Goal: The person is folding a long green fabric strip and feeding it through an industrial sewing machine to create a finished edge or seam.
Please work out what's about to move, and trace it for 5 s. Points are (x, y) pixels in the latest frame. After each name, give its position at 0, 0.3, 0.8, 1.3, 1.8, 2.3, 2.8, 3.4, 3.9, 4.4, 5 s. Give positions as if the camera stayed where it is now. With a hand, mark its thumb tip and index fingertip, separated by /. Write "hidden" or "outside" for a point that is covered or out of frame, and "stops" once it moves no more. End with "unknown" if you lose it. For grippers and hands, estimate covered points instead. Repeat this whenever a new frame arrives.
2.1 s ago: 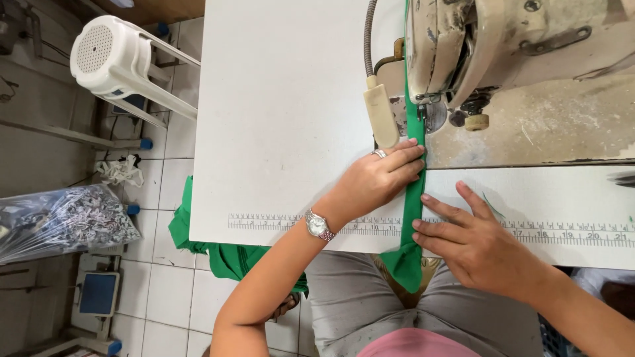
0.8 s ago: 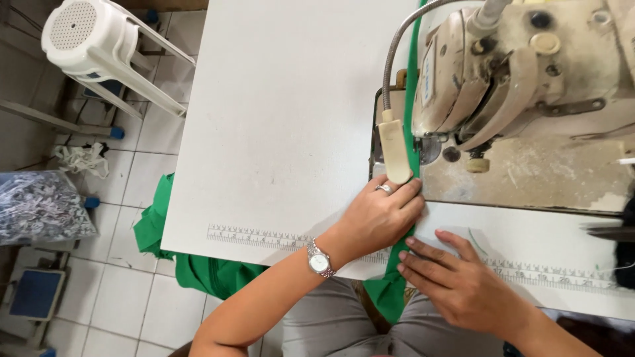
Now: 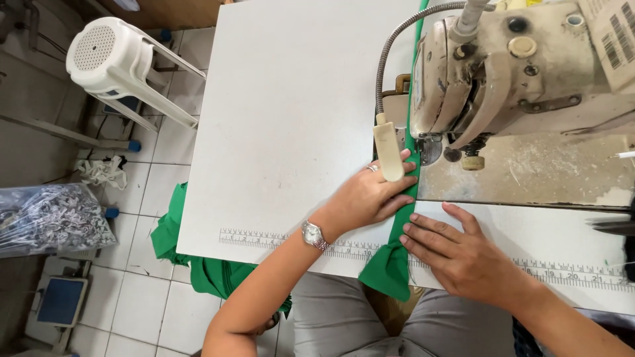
long green fabric strip: (412, 177) (412, 169) (409, 178) (410, 166) (410, 174) (413, 190) (405, 215) (410, 207) stops
left hand: (411, 199)/(414, 182) (415, 198)/(417, 184) (416, 182)/(412, 171) (416, 187)/(412, 182) (414, 166)/(405, 151) (417, 183)/(392, 171) (405, 286)/(393, 260) (395, 277)/(398, 281) (392, 271)/(396, 265) (388, 253)/(386, 244) (401, 258)/(414, 257)
right hand: (422, 255)/(401, 241) (421, 254)/(401, 240) (428, 231)/(407, 218) (432, 226)/(410, 214) (444, 193)/(416, 182) (447, 186)/(420, 168) (421, 266)/(420, 254) (419, 281)/(410, 272) (420, 277)/(410, 271) (427, 275)/(409, 264) (438, 288)/(422, 274)

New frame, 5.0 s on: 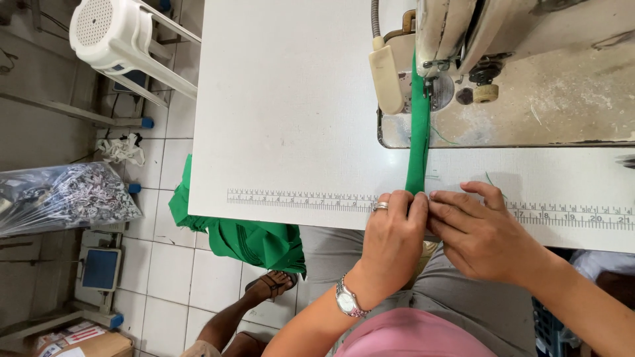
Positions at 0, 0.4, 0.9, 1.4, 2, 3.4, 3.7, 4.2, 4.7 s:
long green fabric strip: (419, 149) (420, 148) (419, 146) (418, 165) (417, 162) (419, 166) (420, 165) (420, 152) (421, 145)
left hand: (405, 205)/(419, 204) (408, 205)/(421, 199) (423, 229)/(426, 210) (404, 143)/(427, 143) (413, 130)/(413, 144) (416, 142)/(420, 152) (420, 142)/(430, 151) (418, 116)/(419, 124) (425, 110)/(429, 114)
right hand: (444, 233)/(427, 220) (445, 236)/(428, 223) (457, 222)/(425, 204) (450, 219)/(419, 207) (440, 213)/(421, 214) (437, 218)/(421, 211) stops

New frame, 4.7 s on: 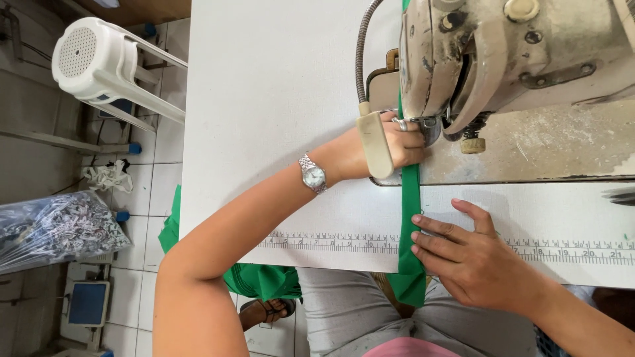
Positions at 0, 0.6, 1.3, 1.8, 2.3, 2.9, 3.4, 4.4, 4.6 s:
long green fabric strip: (411, 185) (410, 186) (410, 182) (410, 211) (412, 174) (409, 228) (412, 183) (407, 178) (409, 171)
left hand: (413, 149)/(417, 153) (415, 158)/(413, 154) (396, 159)/(418, 145) (407, 151)/(417, 157) (458, 222)/(471, 220) (421, 153)/(427, 158) (401, 168)/(412, 162) (412, 165)/(411, 152) (411, 158)/(413, 141)
right hand: (430, 261)/(415, 256) (433, 262)/(415, 256) (431, 264)/(411, 254) (434, 262)/(413, 254) (441, 269)/(417, 255) (438, 266)/(415, 255) (437, 265)/(415, 254) (430, 251)/(408, 241) (434, 239)/(411, 230)

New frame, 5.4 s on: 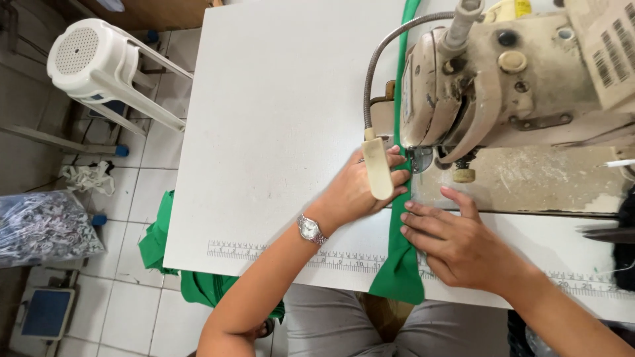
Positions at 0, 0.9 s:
right hand: (426, 244)/(404, 236) (430, 229)/(405, 216)

